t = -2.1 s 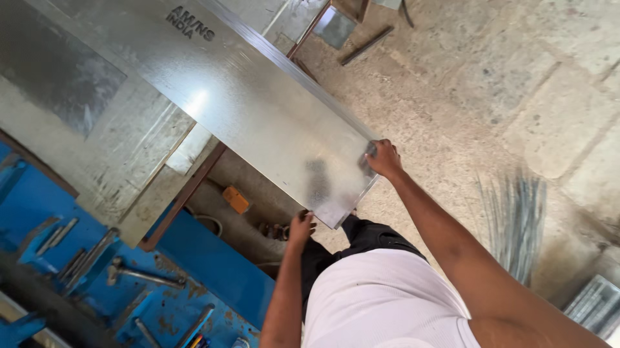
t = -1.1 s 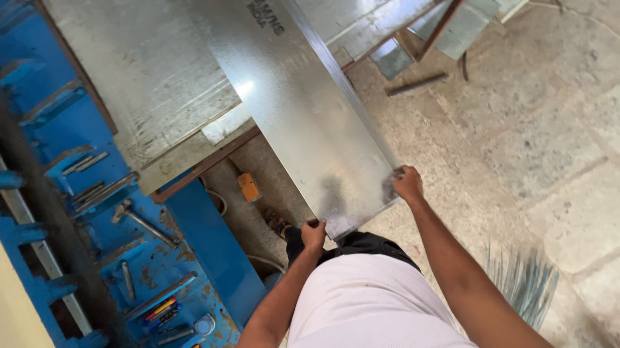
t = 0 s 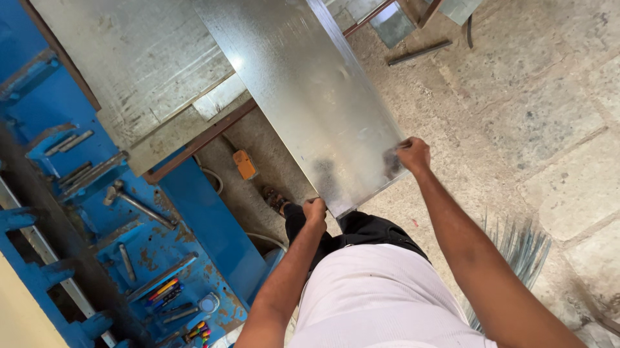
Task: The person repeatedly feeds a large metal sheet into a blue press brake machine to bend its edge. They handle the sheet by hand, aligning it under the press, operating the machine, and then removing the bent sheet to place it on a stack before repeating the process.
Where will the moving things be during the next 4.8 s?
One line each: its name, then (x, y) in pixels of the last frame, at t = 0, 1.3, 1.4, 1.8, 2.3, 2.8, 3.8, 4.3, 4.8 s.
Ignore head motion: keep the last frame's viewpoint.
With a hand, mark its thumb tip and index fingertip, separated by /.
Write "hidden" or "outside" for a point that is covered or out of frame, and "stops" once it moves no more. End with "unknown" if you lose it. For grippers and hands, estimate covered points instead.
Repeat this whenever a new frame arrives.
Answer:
long metal sheet stamped AM/NS India: (300, 82) (314, 102) (314, 102) (306, 98) (294, 62) (291, 56) (240, 104) (190, 122) (116, 174)
left hand: (322, 202)/(320, 199) (302, 200)/(300, 201) (315, 196)/(308, 197) (321, 193)/(314, 195) (318, 192)/(310, 194) (316, 189)/(313, 193) (285, 219)/(288, 218) (237, 232)/(242, 233) (198, 275)/(202, 278)
right hand: (398, 152)/(400, 147) (423, 137)/(427, 131) (409, 146)/(411, 139) (371, 161)/(378, 140) (339, 156)/(344, 132) (329, 165)/(332, 142) (352, 168)/(359, 165) (320, 200)/(322, 199) (284, 245)/(289, 239)

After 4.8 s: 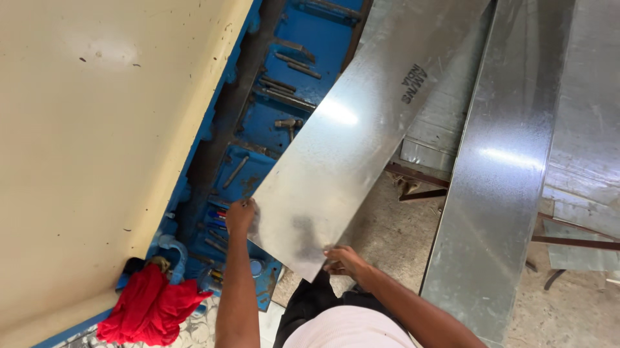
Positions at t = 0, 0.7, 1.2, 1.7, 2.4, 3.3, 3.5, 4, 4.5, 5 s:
long metal sheet stamped AM/NS India: (368, 116) (388, 115) (399, 126) (409, 129) stops
stack of long plain metal sheets: (504, 150) (504, 150) (504, 150) (519, 169) (482, 176) (459, 196) (459, 197) (466, 193) (495, 206) (464, 188)
left hand: (252, 199)/(248, 201) (289, 255)/(284, 251) (297, 239)/(296, 235) (346, 255)/(344, 249) (360, 250)/(356, 244) (370, 264)/(359, 259) (371, 263)/(361, 262) (377, 276)/(370, 272) (381, 262)/(379, 260) (376, 266)/(368, 267)
right hand: (327, 254)/(328, 252) (323, 246)/(326, 245) (371, 265)/(370, 261) (439, 271)/(440, 269) (446, 283)/(458, 281) (446, 288)/(454, 287) (448, 288)/(452, 289) (462, 300)/(464, 302) (463, 331)/(467, 330) (470, 327)/(474, 329)

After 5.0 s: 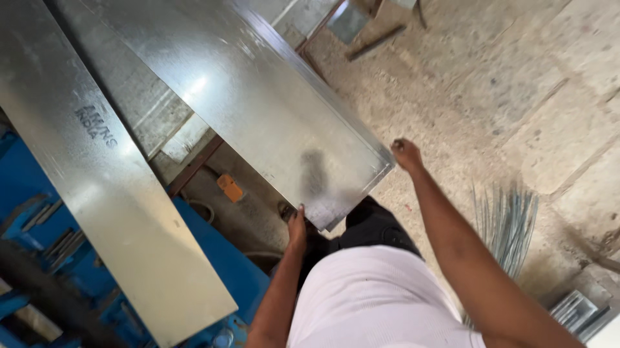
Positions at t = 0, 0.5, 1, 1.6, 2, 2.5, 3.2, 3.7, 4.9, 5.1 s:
long metal sheet stamped AM/NS India: (97, 159) (97, 159) (97, 159) (97, 159) (97, 159) outside outside outside outside outside
stack of long plain metal sheets: (252, 97) (248, 109) (234, 124) (241, 90) (218, 76) (214, 40) stops
left hand: (303, 205)/(306, 208) (284, 215)/(285, 220) (269, 224)/(273, 227) (278, 218)/(277, 220) (246, 261)/(251, 258) (224, 315)/(228, 310) (234, 318)/(236, 320) (212, 317)/(216, 315) outside outside
right hand: (388, 144)/(393, 138) (359, 141)/(363, 153) (355, 149)/(360, 146) (296, 176)/(288, 156) (299, 178)/(284, 159) (265, 196)/(261, 180) (207, 223)/(211, 208) (166, 216)/(172, 216) (114, 301)/(112, 296) (119, 301)/(118, 295)

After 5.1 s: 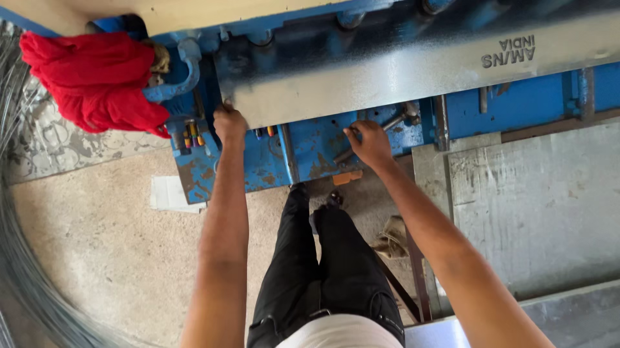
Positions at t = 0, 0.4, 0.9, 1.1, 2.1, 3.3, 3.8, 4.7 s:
long metal sheet stamped AM/NS India: (441, 53) (426, 48) (421, 53) (415, 56) (411, 47) (422, 40) (391, 32) (416, 27)
left hand: (227, 101)/(227, 109) (226, 89)/(226, 92) (226, 86)/(228, 92) (224, 85)/(226, 89) (217, 83)/(222, 93) (214, 99)/(212, 103) (278, 120)/(267, 88) (282, 96)/(279, 81)
right hand: (346, 130)/(352, 129) (330, 104)/(342, 66) (354, 95)/(341, 71) (347, 96)/(344, 75) (346, 94)/(341, 72) (342, 90)/(334, 65) (323, 89)/(323, 61) (340, 86)/(341, 55)

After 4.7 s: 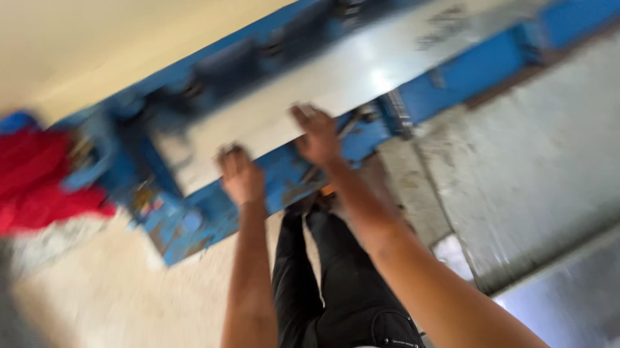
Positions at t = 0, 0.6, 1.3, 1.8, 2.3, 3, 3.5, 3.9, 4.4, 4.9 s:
long metal sheet stamped AM/NS India: (363, 66) (374, 76) (373, 75) (360, 81) (360, 91) (382, 66) (380, 71) (379, 80) (376, 82) (369, 84)
left hand: (243, 159)/(237, 145) (256, 157)/(249, 140) (256, 153)/(253, 137) (275, 160)/(263, 134) outside (253, 181)/(247, 166) (263, 164)/(264, 149) (260, 164)/(262, 149) stops
right hand: (301, 136)/(292, 109) (297, 143)/(305, 118) (300, 140)/(306, 115) (315, 135)/(320, 110) (341, 134)/(347, 113) (302, 144)/(304, 119) (302, 146)/(303, 122) (299, 149)/(302, 124) stops

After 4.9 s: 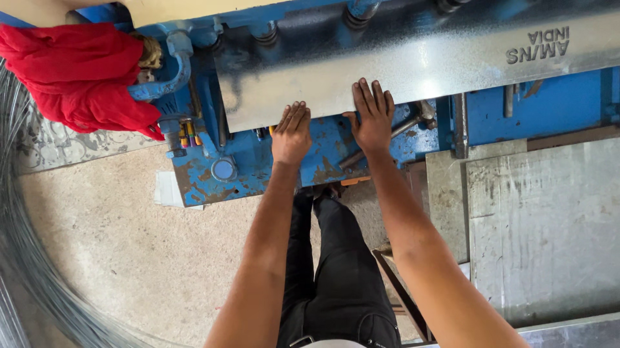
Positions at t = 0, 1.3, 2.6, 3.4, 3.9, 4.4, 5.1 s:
long metal sheet stamped AM/NS India: (446, 50) outside outside outside outside outside outside
stack of long plain metal sheets: (576, 333) (576, 333) (576, 333) (576, 333) (576, 333) (576, 333) outside
left hand: (304, 119)/(307, 109) (309, 126)/(304, 123) (307, 165)/(311, 158) (288, 159)/(290, 145) (295, 160)/(291, 144) (346, 181)/(345, 186) (325, 267)/(326, 257)
right hand: (342, 112)/(355, 85) (335, 119)/(344, 89) (343, 163)/(353, 128) (347, 158)/(354, 136) (358, 159)/(371, 140) (380, 275)/(391, 272) (344, 335)/(350, 343)

